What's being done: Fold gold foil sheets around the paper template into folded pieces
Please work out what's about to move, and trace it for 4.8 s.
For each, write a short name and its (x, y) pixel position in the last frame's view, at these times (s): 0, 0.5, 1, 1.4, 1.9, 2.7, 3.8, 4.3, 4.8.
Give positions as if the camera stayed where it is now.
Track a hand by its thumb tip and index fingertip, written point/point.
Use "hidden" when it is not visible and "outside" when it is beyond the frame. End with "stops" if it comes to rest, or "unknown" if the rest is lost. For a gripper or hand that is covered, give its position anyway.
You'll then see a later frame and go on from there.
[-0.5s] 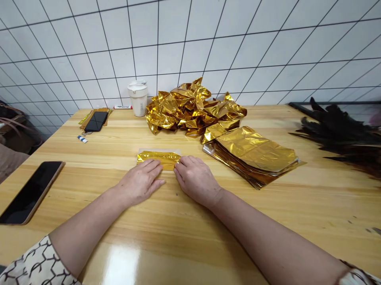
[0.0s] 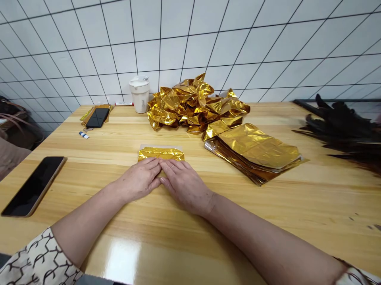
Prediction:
left hand: (162, 179)/(167, 167) (156, 171)/(153, 172) (147, 163)/(142, 169) (153, 162)/(151, 163) (165, 174)/(165, 157) (162, 175)/(152, 153) (168, 183)/(166, 152) (159, 179)/(151, 152) (164, 175)/(155, 150)
right hand: (159, 176)/(157, 163) (173, 167)/(171, 169) (182, 164)/(181, 167) (179, 164)/(177, 166) (162, 163)/(160, 152) (158, 168)/(162, 152) (144, 168)/(152, 149) (154, 167)/(160, 150) (155, 167)/(161, 151)

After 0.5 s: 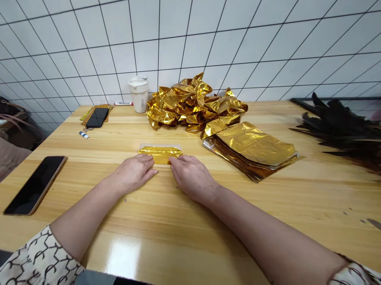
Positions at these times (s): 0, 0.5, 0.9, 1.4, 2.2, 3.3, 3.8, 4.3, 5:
left hand: (156, 170)/(153, 171) (147, 162)/(142, 168) (153, 160)/(151, 162) (164, 173)/(164, 155) (162, 173)/(152, 152) (168, 181)/(166, 151) (158, 177)/(150, 151) (163, 174)/(154, 149) (165, 181)/(157, 153)
right hand: (173, 166)/(171, 167) (181, 162)/(180, 165) (179, 162)/(176, 164) (161, 162)/(159, 151) (158, 166)/(162, 151) (144, 167)/(152, 148) (153, 165)/(160, 149) (155, 166)/(160, 149) (154, 168)/(158, 150)

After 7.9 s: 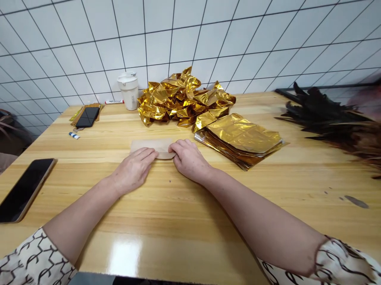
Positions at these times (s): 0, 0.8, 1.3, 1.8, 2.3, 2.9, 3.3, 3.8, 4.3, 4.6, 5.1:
left hand: (148, 163)/(161, 155) (150, 164)/(159, 160) (142, 167)/(148, 160) (134, 162)/(137, 161) (142, 160)/(156, 160) (145, 163)/(160, 160) (143, 160)/(155, 161) (136, 158)/(139, 164) (139, 154)/(136, 158) (138, 152)/(135, 156) (135, 152)/(135, 135)
right hand: (176, 155)/(166, 154) (158, 167)/(153, 157) (165, 161)/(164, 155) (174, 158)/(172, 156) (173, 160)/(172, 157) (151, 168)/(149, 156) (156, 167)/(154, 157) (167, 160)/(167, 156) (168, 153)/(171, 155) (163, 152)/(165, 153) (166, 150)/(163, 129)

